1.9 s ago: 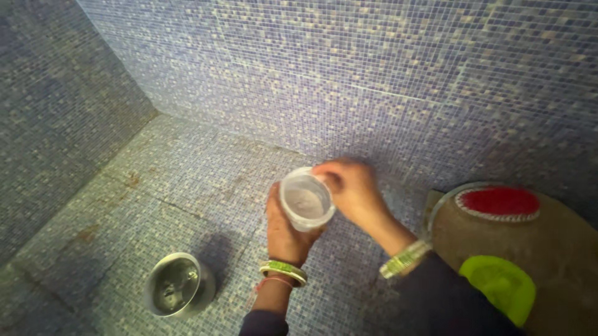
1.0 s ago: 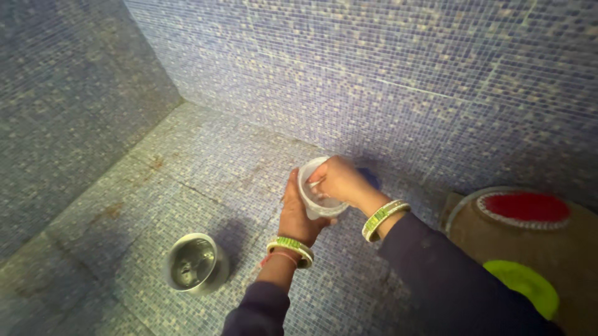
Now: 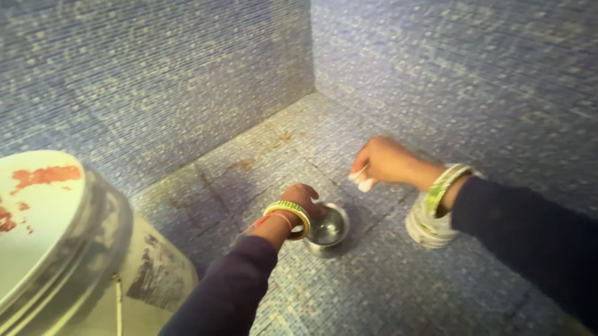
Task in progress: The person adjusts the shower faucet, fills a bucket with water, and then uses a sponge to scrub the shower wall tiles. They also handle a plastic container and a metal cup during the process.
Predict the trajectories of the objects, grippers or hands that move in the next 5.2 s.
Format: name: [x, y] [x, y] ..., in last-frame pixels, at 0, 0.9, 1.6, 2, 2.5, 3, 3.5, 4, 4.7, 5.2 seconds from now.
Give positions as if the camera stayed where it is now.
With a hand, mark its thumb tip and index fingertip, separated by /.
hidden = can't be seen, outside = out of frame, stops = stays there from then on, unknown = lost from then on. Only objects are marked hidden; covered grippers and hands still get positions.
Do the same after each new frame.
clear plastic jar: [437, 217] [437, 217] [437, 217] [437, 217] [437, 217] [437, 217] [437, 217] [437, 217] [414, 192] [437, 184]
small steel pot: [326, 227] [309, 212] [309, 212] [311, 211] [314, 211] [308, 209] [312, 213] stops
left hand: [320, 213]/[314, 198] [303, 220]/[305, 202] [308, 226]/[304, 205] [304, 218]/[305, 202] [306, 216]/[306, 202] [310, 215]/[306, 202] [308, 204]/[303, 196] [331, 185]/[333, 181] [392, 209]/[403, 174] [357, 200]/[370, 180]
right hand: [360, 176]/[354, 172] [309, 214]/[309, 218] [315, 228]/[311, 225] [310, 228]/[314, 232] [316, 232]/[319, 232] [321, 211]/[312, 211] [330, 193]/[325, 191] [366, 167]/[354, 161] [430, 192]/[429, 190] [443, 165]/[444, 157]

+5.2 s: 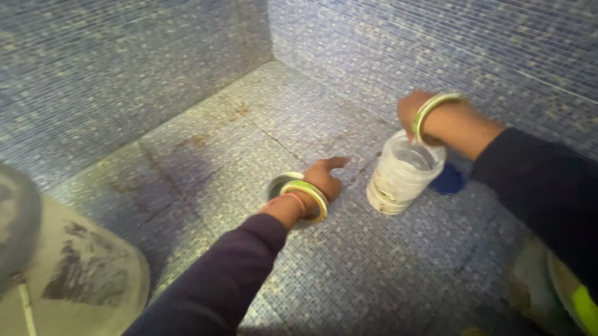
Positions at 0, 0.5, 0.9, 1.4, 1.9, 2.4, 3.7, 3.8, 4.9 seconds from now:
blue jar lid: [448, 179] [448, 179] [448, 179] [448, 179] [448, 179] [448, 179] [448, 179] [448, 179] [524, 110]
small steel pot: [289, 193] [289, 193] [281, 192] [290, 192] [293, 193] [303, 187] stops
left hand: [331, 181]/[344, 159] [266, 212]/[273, 196] [289, 211]/[279, 180] [292, 221]/[280, 182] [286, 205]/[276, 179] [279, 188]/[275, 182] [456, 192]/[451, 174] [453, 189]/[440, 173] [510, 141]/[465, 124]
right hand: [415, 139]/[416, 130] [298, 183]/[292, 182] [306, 207]/[296, 202] [294, 207]/[293, 201] [300, 202]/[297, 199] [308, 167]/[302, 170] [462, 167]/[467, 147] [464, 165]/[470, 150] [517, 104]/[479, 125]

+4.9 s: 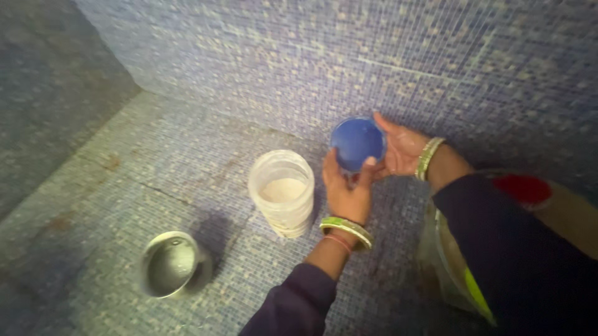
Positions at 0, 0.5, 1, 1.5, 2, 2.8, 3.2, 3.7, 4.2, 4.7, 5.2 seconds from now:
clear plastic jar: [282, 193] [292, 193] [292, 209] [292, 213] [289, 213] [295, 205] [324, 171] outside outside outside outside
blue jar lid: [358, 145] [310, 144] [281, 184] [281, 187] [278, 187] [290, 176] [322, 134] outside outside outside outside
neon green scrub sponge: [477, 293] [477, 293] [477, 293] [477, 293] [477, 293] [477, 293] [477, 293] [477, 293] [477, 293] [514, 298] [524, 237]
left hand: [373, 162]/[331, 147] [322, 208]/[246, 156] [310, 217]/[239, 170] [307, 219]/[257, 172] [306, 218]/[254, 173] [313, 218]/[267, 173] [327, 186]/[296, 128] outside outside [512, 302]/[520, 249] [509, 217]/[493, 200]
right hand: [376, 113]/[352, 138] [312, 131]/[307, 134] [305, 218]/[256, 158] [281, 219]/[263, 171] [300, 224]/[252, 183] [317, 229]/[307, 169] [347, 196]/[335, 161] outside outside outside [573, 220]/[580, 127]

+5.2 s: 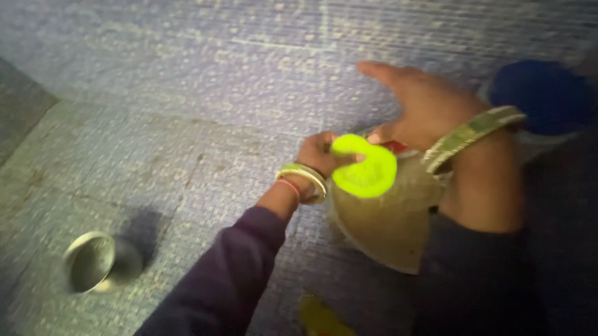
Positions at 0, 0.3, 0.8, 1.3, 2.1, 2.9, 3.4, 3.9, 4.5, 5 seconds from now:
small steel pot: [100, 262] [100, 262] [100, 262] [126, 247] [72, 245] outside hidden hidden hidden hidden
neon green scrub sponge: [363, 166] [262, 134] [83, 172] [1, 244] hidden hidden hidden hidden hidden hidden
left hand: [363, 154]/[355, 144] [263, 125]/[265, 121] [72, 226]/[35, 228] [109, 259]/[112, 256] [33, 253]/[50, 266] outside unknown
right hand: [374, 141]/[366, 67] [271, 150]/[259, 98] [150, 160]/[126, 152] [97, 236]/[97, 233] [39, 257]/[45, 259] outside unknown

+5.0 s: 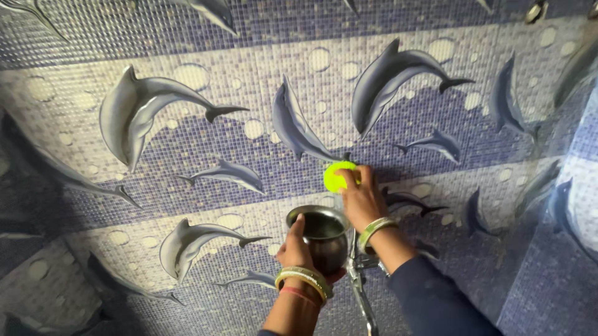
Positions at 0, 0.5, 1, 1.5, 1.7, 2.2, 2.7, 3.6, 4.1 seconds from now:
small steel pot: [319, 241] [316, 237] [322, 218] [324, 216] [323, 217] [317, 214] [320, 219] [307, 230] [302, 232]
neon green scrub sponge: [341, 176] [361, 169] [363, 148] [359, 148] [367, 145] [351, 145] [347, 153] [341, 160] [341, 161]
left hand: [297, 218]/[296, 237] [300, 217]/[301, 232] [308, 200]/[312, 211] [313, 201]/[312, 210] [311, 202]/[309, 211] [307, 203]/[295, 216] [310, 206]/[298, 218] [299, 223]/[290, 231] [296, 224]/[282, 232]
right hand: [341, 189]/[337, 170] [346, 161]/[360, 155] [363, 159]/[362, 146] [366, 160]/[364, 151] [354, 146]/[372, 135] [347, 153]/[358, 138] [347, 164]/[347, 150] [332, 160]/[346, 148] [333, 159]/[339, 158]

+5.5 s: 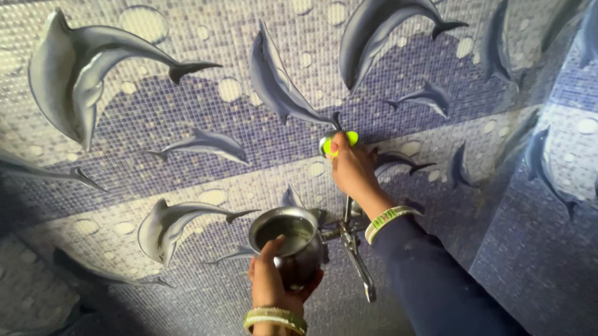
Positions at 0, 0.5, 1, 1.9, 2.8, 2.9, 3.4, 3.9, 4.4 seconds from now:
small steel pot: [288, 246] [288, 251] [289, 246] [291, 248] [297, 252] [298, 250] [294, 253] [290, 253] [304, 250]
neon green scrub sponge: [340, 143] [343, 210] [331, 152] [330, 147] [329, 148] [331, 148] [344, 154] [358, 139] [337, 192]
left hand: [279, 241]/[262, 251] [277, 240]/[269, 246] [277, 243]/[275, 245] [280, 244]/[271, 251] [286, 245]/[286, 248] [285, 245]/[289, 244] [281, 248]/[279, 253] [280, 248]/[269, 256] [289, 238]/[274, 254]
right hand: [335, 163]/[334, 148] [337, 234]/[332, 228] [320, 160]/[325, 150] [325, 159]/[327, 147] [334, 165]/[338, 139] [333, 160]/[344, 135] [329, 155]/[343, 158] [345, 142]/[355, 156] [324, 196]/[336, 176]

